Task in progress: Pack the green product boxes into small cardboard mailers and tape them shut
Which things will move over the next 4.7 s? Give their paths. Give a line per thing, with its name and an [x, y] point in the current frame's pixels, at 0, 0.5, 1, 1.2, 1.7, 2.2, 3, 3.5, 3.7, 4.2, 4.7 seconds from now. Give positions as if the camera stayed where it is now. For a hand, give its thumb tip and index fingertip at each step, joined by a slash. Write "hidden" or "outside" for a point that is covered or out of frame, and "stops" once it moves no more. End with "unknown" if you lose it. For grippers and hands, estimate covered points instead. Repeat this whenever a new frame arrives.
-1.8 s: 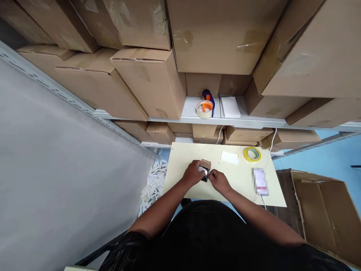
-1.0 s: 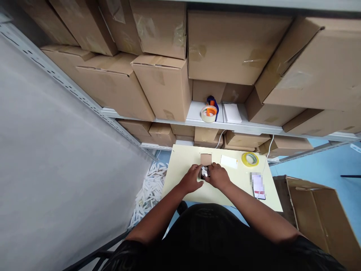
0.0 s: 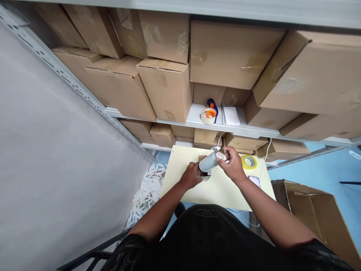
green and white product box: [204, 171] [210, 163] [210, 163] [210, 163] [210, 163] [210, 163] [210, 163] [210, 163] [208, 171] [207, 169] [208, 168]
pale blue bottle: [211, 160] [211, 164] [214, 165] [218, 168] [222, 169] [223, 169] [217, 169] [225, 157] [215, 157] [208, 167] [208, 170]
left hand: [203, 179]/[201, 163] [211, 179]/[205, 164] [212, 178]/[207, 169] [210, 177]/[213, 173] [219, 183]/[214, 171] [223, 183]/[215, 170] [206, 174]/[216, 173] [198, 168]/[196, 167] [197, 167]/[198, 169] [199, 169]/[199, 171] [199, 170]/[200, 172]
right hand: [218, 159]/[222, 152] [222, 148]/[220, 150] [217, 158]/[218, 154] [222, 160]/[219, 157] [228, 160]/[223, 156] [227, 160]/[224, 156] [234, 151]/[223, 147] [233, 147]/[236, 140] [218, 152]/[223, 142] [206, 170]/[208, 161] [209, 175]/[209, 166]

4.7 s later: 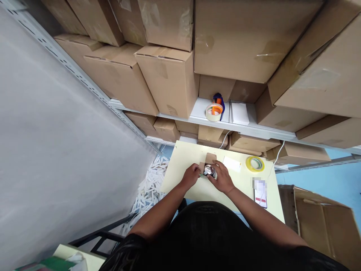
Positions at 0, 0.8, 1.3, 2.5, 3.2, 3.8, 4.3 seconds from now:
green and white product box: [208, 170] [209, 172] [209, 171] [194, 161] [181, 145] stops
left hand: [200, 169]/[200, 171] [202, 174]/[207, 166] [205, 175]/[207, 170] [192, 171]/[190, 158] [177, 152]/[177, 142] [177, 161]/[174, 152] [183, 175]/[183, 168]
right hand: [209, 175]/[211, 166] [211, 180]/[214, 168] [211, 179]/[214, 167] [196, 172]/[197, 162] [180, 154]/[184, 147] [185, 161]/[189, 154] [198, 170]/[199, 164]

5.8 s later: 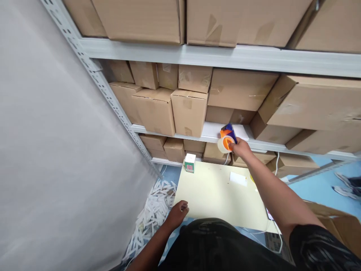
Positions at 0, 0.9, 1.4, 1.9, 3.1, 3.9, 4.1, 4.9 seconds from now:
blue and orange tape dispenser: [227, 139] [241, 200] [242, 196] stops
left hand: [187, 208]/[188, 205] [212, 227]/[212, 223] [219, 248]/[216, 240] outside unknown
right hand: [230, 143]/[230, 142] [247, 203]/[249, 204] [240, 209]/[237, 202] unknown

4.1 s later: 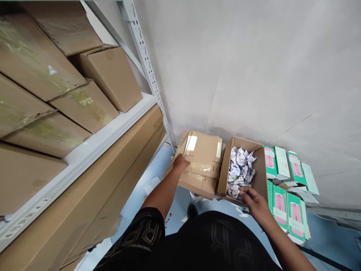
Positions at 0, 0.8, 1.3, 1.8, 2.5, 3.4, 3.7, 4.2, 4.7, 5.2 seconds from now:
small cardboard mailer: [201, 155] [200, 153] [207, 143] [258, 174] outside outside outside outside outside outside
left hand: [190, 164]/[184, 157] [188, 161]/[186, 156] [186, 160]/[185, 149] [234, 182]/[232, 172] outside outside outside outside outside outside
right hand: [240, 192]/[239, 191] [232, 186]/[231, 186] [238, 176]/[230, 172] [290, 198]/[281, 190] outside outside unknown

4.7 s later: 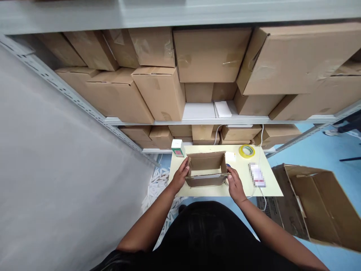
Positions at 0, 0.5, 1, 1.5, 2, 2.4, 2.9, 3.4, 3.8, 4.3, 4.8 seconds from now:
blue and orange tape dispenser: [228, 167] [228, 167] [228, 167] [228, 167] [230, 175] [230, 175] [220, 159] [205, 164] [202, 167] [205, 171] [201, 174]
small cardboard mailer: [207, 169] [203, 173] [202, 176] [203, 174] [203, 174] [205, 174] [202, 175] [193, 181] [195, 181] [197, 183] [197, 184]
left hand: [188, 166]/[188, 157] [189, 172]/[186, 160] [185, 167]/[187, 164] [188, 166]/[186, 163] [194, 174]/[197, 175] [194, 174]/[199, 173] [191, 160]/[194, 168] [189, 165]/[190, 170] [188, 168]/[188, 170] [183, 170]/[183, 173] [181, 175]/[182, 179]
right hand: [228, 176]/[226, 167] [216, 187]/[217, 175] [216, 179]/[221, 173] [216, 177]/[222, 170] [231, 175]/[233, 172] [232, 176]/[235, 176] [224, 164]/[222, 152] [210, 171]/[206, 158] [203, 174]/[202, 162] [206, 178]/[204, 164] [203, 181]/[198, 168]

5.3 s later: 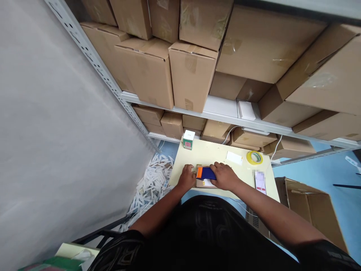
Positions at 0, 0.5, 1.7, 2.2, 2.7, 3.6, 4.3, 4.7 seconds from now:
blue and orange tape dispenser: [205, 173] [207, 173] [218, 171] [222, 170] [256, 179] [254, 184] [252, 176] [252, 176]
small cardboard mailer: [206, 181] [207, 183] [214, 177] [215, 177] [220, 177] [221, 177] [219, 180] [220, 173]
left hand: [193, 172]/[195, 169] [198, 190]/[198, 166] [208, 189]/[208, 168] [208, 189]/[209, 170] [206, 188]/[209, 170] [208, 189]/[210, 169] [206, 188]/[204, 171] [204, 174]/[201, 166]
right hand: [212, 179]/[210, 169] [213, 179]/[212, 170] [219, 182]/[217, 169] [223, 182]/[221, 168] [259, 190]/[254, 176] [250, 188]/[250, 184] [238, 193]/[236, 182] [238, 175]/[234, 172]

